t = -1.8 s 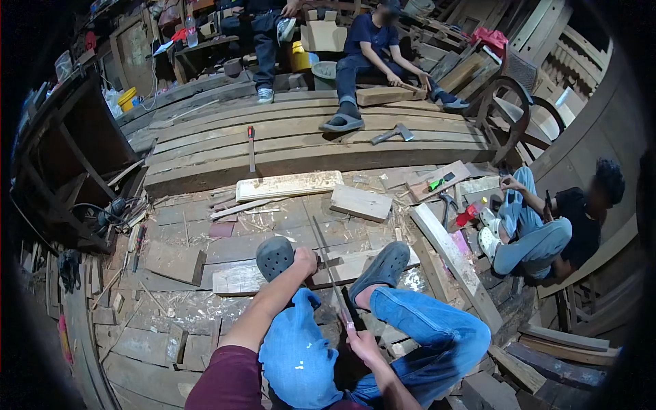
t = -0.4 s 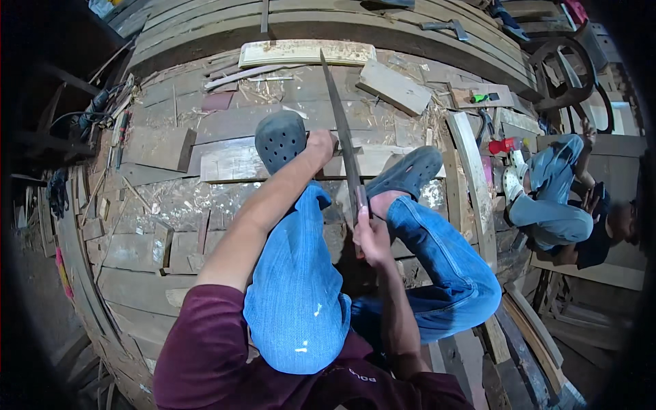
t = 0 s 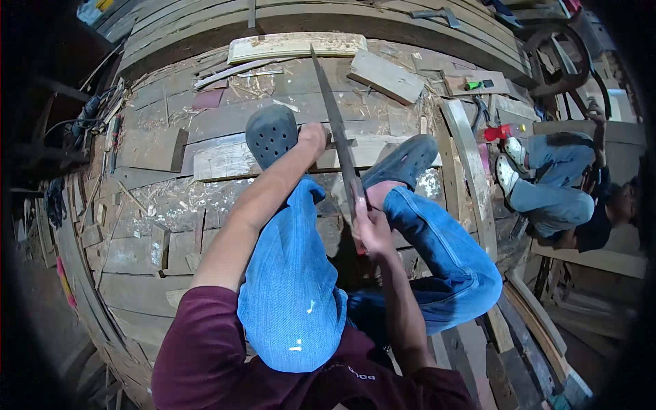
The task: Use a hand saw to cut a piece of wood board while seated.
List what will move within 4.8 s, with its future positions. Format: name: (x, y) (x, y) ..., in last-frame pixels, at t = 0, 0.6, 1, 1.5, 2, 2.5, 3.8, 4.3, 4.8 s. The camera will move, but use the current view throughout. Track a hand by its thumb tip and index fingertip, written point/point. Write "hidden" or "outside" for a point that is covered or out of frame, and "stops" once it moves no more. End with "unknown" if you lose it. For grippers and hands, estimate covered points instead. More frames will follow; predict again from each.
hand saw with reddish-brown handle: (342, 147) (340, 140) (348, 132) (337, 158) (336, 162) (324, 166) (339, 149) (340, 140) (341, 146)
left hand: (320, 142)/(321, 141) (320, 147)/(320, 145) (330, 146)/(330, 146) (303, 143)/(304, 142) (304, 143)/(307, 134) (300, 145)/(300, 142) (320, 144)/(323, 142) stops
right hand: (361, 201)/(359, 232) (350, 206)/(348, 233) (352, 191)/(345, 216) (339, 210)/(335, 233) (337, 209)/(334, 232) (332, 214)/(323, 234) (355, 221)/(348, 248) (354, 194)/(349, 221) (357, 206)/(350, 232)

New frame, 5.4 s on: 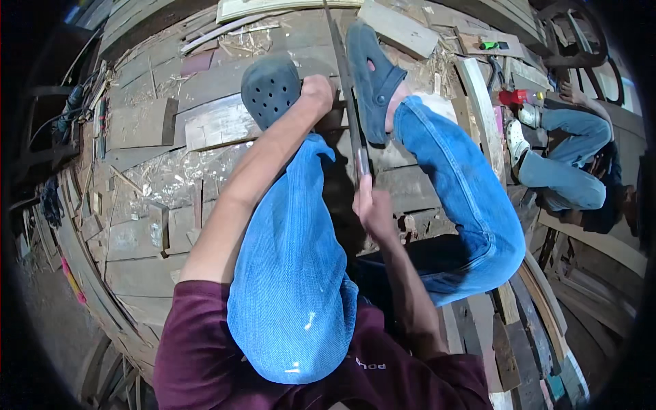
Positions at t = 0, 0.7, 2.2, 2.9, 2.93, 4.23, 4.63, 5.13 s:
hand saw with reddish-brown handle: (350, 105) (353, 103) (353, 113) (361, 117) (361, 116) (350, 105) (353, 116) (355, 111)
right hand: (365, 178)/(361, 208) (375, 161)/(369, 195) (370, 172)/(367, 207) (393, 175)/(385, 206) (393, 170)/(386, 203) (363, 164)/(360, 195) (375, 171)/(367, 204) (375, 158)/(368, 189)

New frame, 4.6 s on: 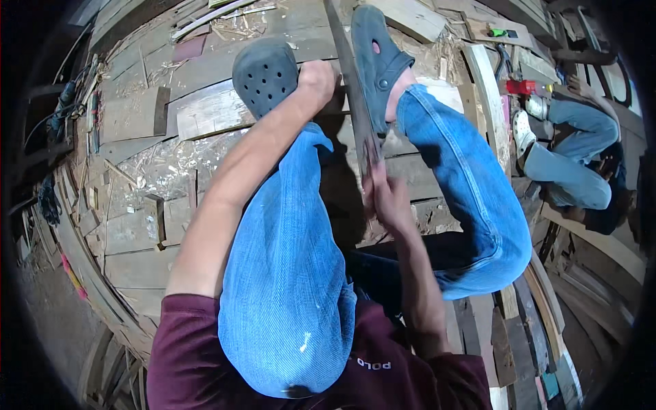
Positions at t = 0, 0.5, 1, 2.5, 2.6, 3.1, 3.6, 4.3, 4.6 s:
hand saw with reddish-brown handle: (357, 102) (359, 97) (357, 109) (360, 104) (359, 121) (358, 117) (364, 129) (362, 130) (360, 126)
right hand: (379, 162)/(370, 196) (379, 147)/(371, 180) (378, 179)/(369, 208) (361, 183)/(366, 189) (364, 204)/(368, 209) (360, 203)/(366, 211) (363, 215)/(370, 223) (361, 219)/(367, 225) (364, 222)/(371, 228)

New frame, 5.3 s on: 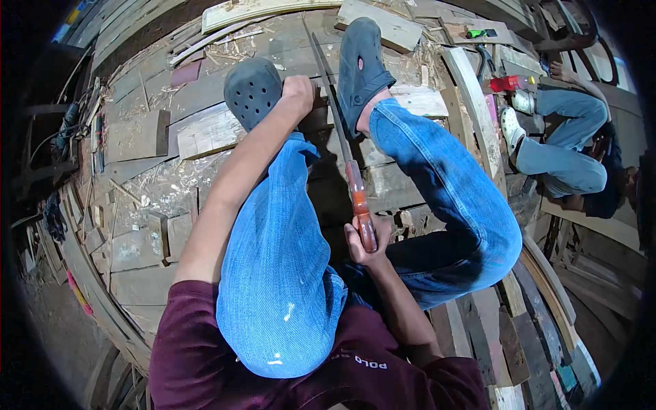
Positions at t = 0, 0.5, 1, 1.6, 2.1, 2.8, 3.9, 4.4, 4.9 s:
hand saw with reddish-brown handle: (341, 136) (341, 136) (341, 135) (337, 139) (337, 135) (346, 142) (335, 137) (343, 130) (365, 123)
left hand: (306, 94)/(308, 94) (305, 94)/(306, 96) (306, 94)/(307, 95) (305, 97)/(306, 97) (314, 101)/(313, 96) (311, 100)/(310, 100) (298, 95)/(296, 91) (311, 98)/(312, 96) (317, 105)/(312, 100)
right hand: (348, 227)/(357, 231) (348, 227)/(357, 231) (348, 225)/(356, 229) (347, 226)/(355, 229) (343, 225)/(352, 229) (336, 228)/(347, 225) (335, 214)/(342, 226) (365, 202)/(361, 215) (377, 207)/(369, 213)

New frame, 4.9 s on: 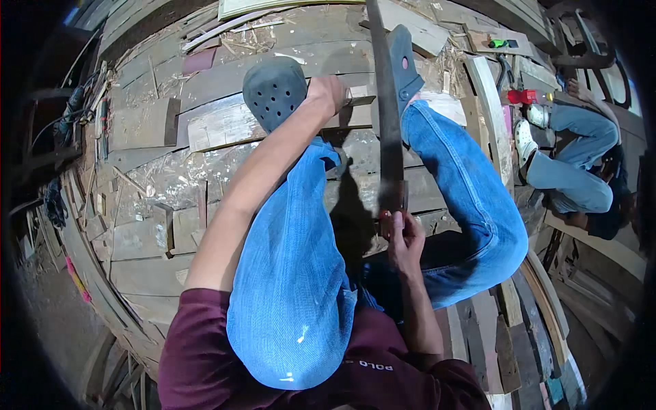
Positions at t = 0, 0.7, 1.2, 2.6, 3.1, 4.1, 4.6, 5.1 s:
hand saw with reddish-brown handle: (390, 128) (407, 126) (371, 119) (362, 130) (360, 119) (354, 112) (348, 112) (353, 107)
left hand: (339, 103)/(334, 98) (344, 108)/(337, 95) (337, 101)/(335, 100) (328, 100)/(332, 96) (326, 103)/(330, 99) (325, 100)/(333, 95) (329, 101)/(332, 100) (330, 101)/(333, 101)
right hand: (395, 214)/(387, 220) (399, 206)/(386, 214) (382, 202)/(372, 216) (363, 183)/(365, 197) (364, 188)/(359, 203) (355, 187)/(349, 208) (353, 188)/(345, 218) (362, 183)/(355, 209)

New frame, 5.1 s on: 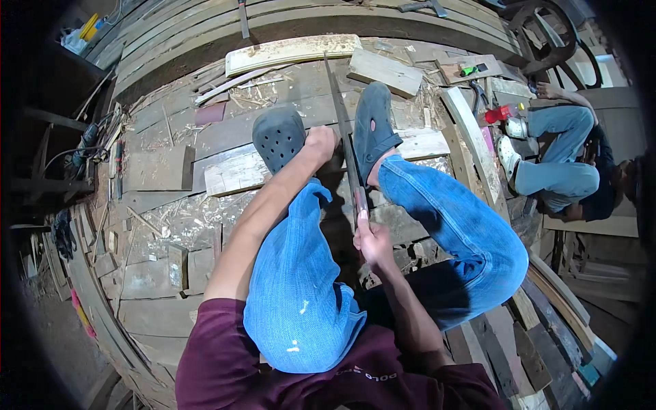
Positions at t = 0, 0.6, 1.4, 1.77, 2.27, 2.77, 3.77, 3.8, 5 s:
hand saw with reddish-brown handle: (346, 149) (349, 155) (347, 155) (350, 158) (351, 167) (354, 176) (358, 188) stops
left hand: (326, 147)/(329, 147) (324, 142)/(325, 141) (322, 143)/(323, 142) (321, 142)/(323, 141) (322, 141)/(324, 139) (324, 141)/(324, 141) (318, 147)/(323, 139) stops
right hand: (361, 213)/(357, 237) (361, 208)/(360, 231) (361, 222)/(362, 245) (365, 210)/(367, 233) (364, 225)/(364, 251) (369, 244)/(369, 270) (362, 266)/(367, 269) (362, 266)/(368, 271) (367, 265)/(375, 272)

